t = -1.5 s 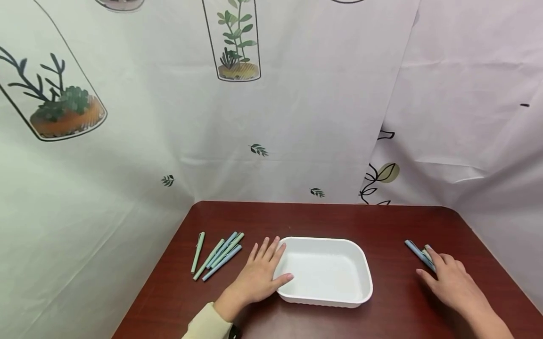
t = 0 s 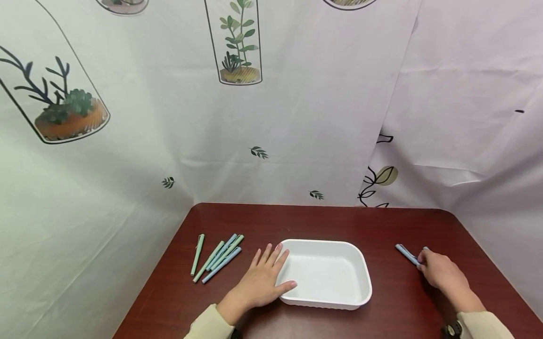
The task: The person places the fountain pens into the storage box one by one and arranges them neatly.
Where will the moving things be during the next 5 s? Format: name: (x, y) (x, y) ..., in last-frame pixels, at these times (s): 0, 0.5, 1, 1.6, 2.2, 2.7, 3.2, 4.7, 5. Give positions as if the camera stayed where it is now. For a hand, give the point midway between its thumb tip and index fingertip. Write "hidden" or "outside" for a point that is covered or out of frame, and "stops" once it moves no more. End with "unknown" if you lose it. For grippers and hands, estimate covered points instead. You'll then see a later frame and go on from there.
pair of light blue fountain pens: (418, 265) (416, 263) (413, 261) (397, 259) (378, 258) (362, 259) (343, 262) (315, 268) (309, 268)

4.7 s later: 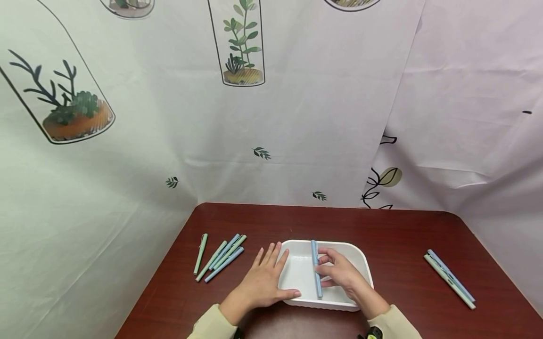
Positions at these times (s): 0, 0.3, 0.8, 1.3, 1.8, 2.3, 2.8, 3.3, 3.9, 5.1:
pair of light blue fountain pens: (316, 269) (311, 269) (303, 271) (293, 270) stops
right hand: (313, 265) (308, 265) (299, 268) (289, 272) (287, 276) (288, 277) (292, 275) (305, 267) (329, 258) (390, 265)

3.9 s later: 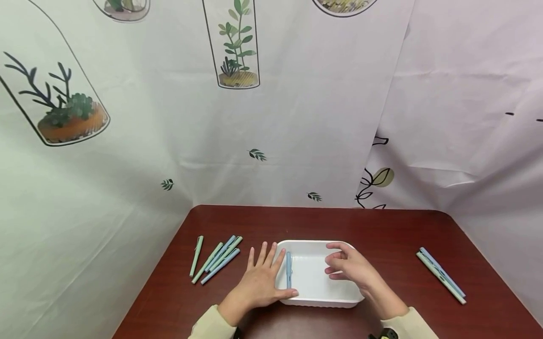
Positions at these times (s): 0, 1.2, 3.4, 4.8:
right hand: (324, 257) (383, 263) unknown

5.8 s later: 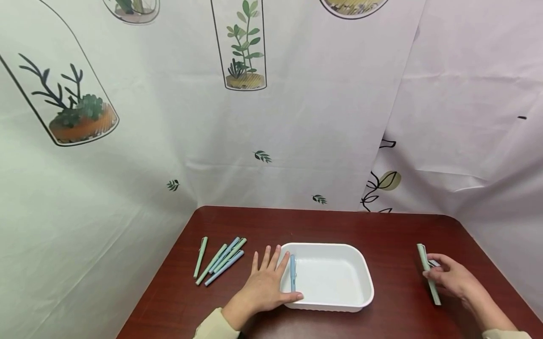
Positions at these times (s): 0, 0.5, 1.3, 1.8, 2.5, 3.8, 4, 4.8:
pair of light green fountain pens: (429, 274) (416, 273) (382, 270) (364, 269) (349, 268) (314, 273) (311, 274) (306, 276)
right hand: (428, 269) (413, 266) (380, 264) (362, 264) (346, 263) (309, 270) (306, 271) (302, 276)

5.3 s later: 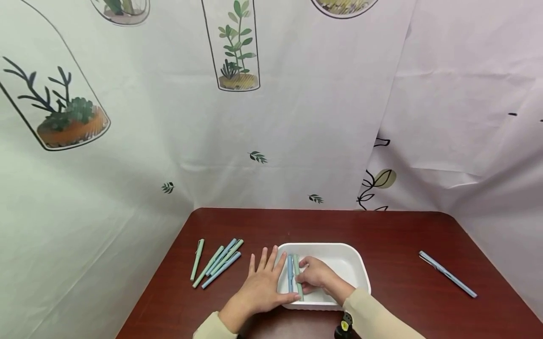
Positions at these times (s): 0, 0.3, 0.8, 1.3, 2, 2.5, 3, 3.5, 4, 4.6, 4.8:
right hand: (295, 279) (294, 279) (299, 276) (313, 270) (328, 263) (343, 258) (364, 254) (386, 254) (403, 256) (420, 259) (424, 260)

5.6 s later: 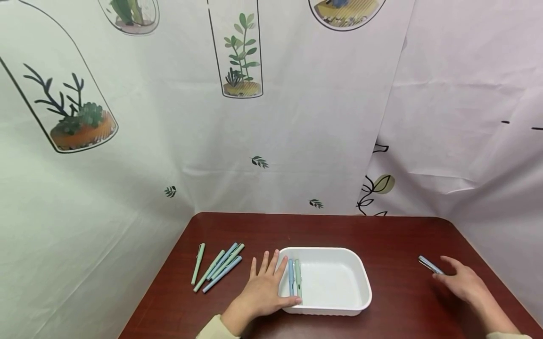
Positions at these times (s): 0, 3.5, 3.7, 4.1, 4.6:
pair of light blue fountain pens: (445, 276) (437, 269) (432, 267) (424, 267) (411, 264)

